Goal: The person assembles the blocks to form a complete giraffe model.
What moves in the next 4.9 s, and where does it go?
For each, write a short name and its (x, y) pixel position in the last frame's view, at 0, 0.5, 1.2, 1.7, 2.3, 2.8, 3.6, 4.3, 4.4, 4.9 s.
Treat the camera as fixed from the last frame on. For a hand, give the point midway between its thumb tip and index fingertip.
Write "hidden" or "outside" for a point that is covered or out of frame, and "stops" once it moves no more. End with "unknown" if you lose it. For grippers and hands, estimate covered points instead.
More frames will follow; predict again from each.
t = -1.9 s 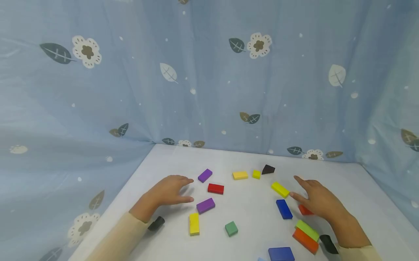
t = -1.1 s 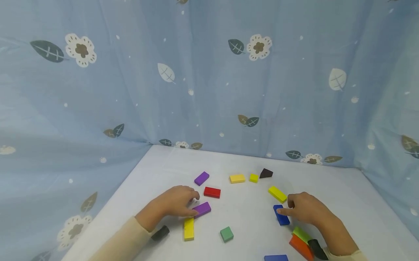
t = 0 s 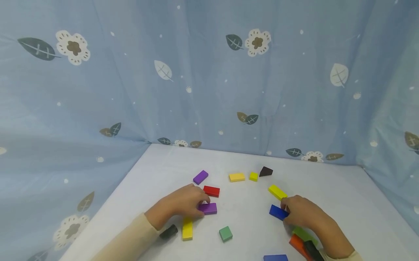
purple rectangular block: (208, 209) (217, 209) (224, 213) (227, 215) (230, 217) stops
blue rectangular block: (278, 212) (272, 213) (265, 213) (255, 208) (242, 204) (235, 204) (231, 206) stops
left hand: (206, 213) (213, 214) (221, 217) (222, 219) (223, 222) (223, 221) (224, 221) (227, 212) stops
right hand: (283, 222) (276, 221) (268, 219) (257, 215) (244, 210) (237, 208) (231, 209) (231, 216) stops

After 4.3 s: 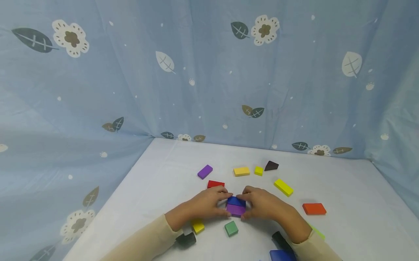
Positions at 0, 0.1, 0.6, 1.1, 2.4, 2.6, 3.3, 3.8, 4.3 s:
blue rectangular block: (282, 256) (282, 256) (282, 256) (282, 256) hidden hidden (282, 258) (280, 256) (269, 239)
green cube block: (231, 228) (231, 228) (231, 228) (231, 228) (223, 240) (219, 249) (219, 254) stops
left hand: (232, 208) (231, 208) (231, 208) (231, 209) (232, 208) (232, 208) (232, 208) (229, 211) (226, 215)
right hand: (236, 211) (236, 211) (236, 211) (244, 210) (231, 252) (229, 258) (271, 255) (283, 260) (271, 246)

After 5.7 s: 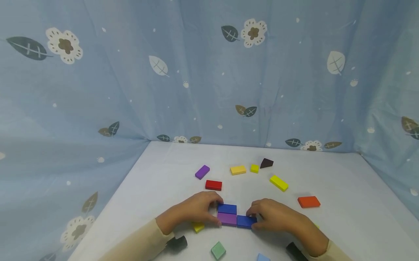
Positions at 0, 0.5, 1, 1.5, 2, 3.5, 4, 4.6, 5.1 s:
lime green rectangular block: (311, 224) (311, 224) (311, 224) hidden hidden (306, 224) (293, 214) (277, 209) (263, 209)
right hand: (248, 227) (248, 227) (247, 227) (248, 227) (270, 219) (305, 226) (293, 217) (279, 216) (263, 214)

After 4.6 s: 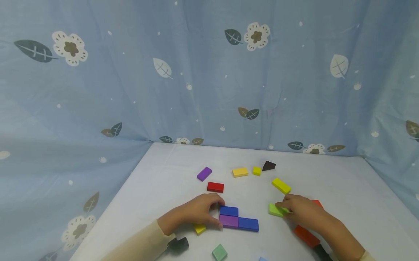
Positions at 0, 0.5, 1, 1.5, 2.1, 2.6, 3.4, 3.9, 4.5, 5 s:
lime green rectangular block: (278, 210) (264, 209) (254, 209) (250, 211) (248, 212) stops
right hand: (280, 218) (264, 216) (251, 220) (249, 223) stops

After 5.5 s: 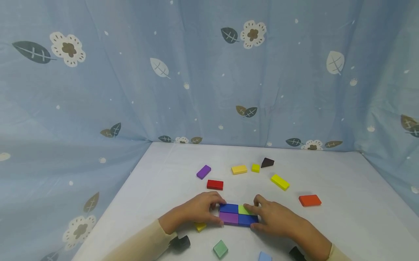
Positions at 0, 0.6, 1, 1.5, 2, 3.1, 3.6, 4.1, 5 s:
orange rectangular block: hidden hidden hidden (305, 231) (304, 231) (279, 236) (270, 240) (265, 242) (259, 241)
right hand: (246, 222) (252, 220) (273, 230) (303, 232) (304, 238) (278, 242) (268, 246) (263, 249) (257, 248)

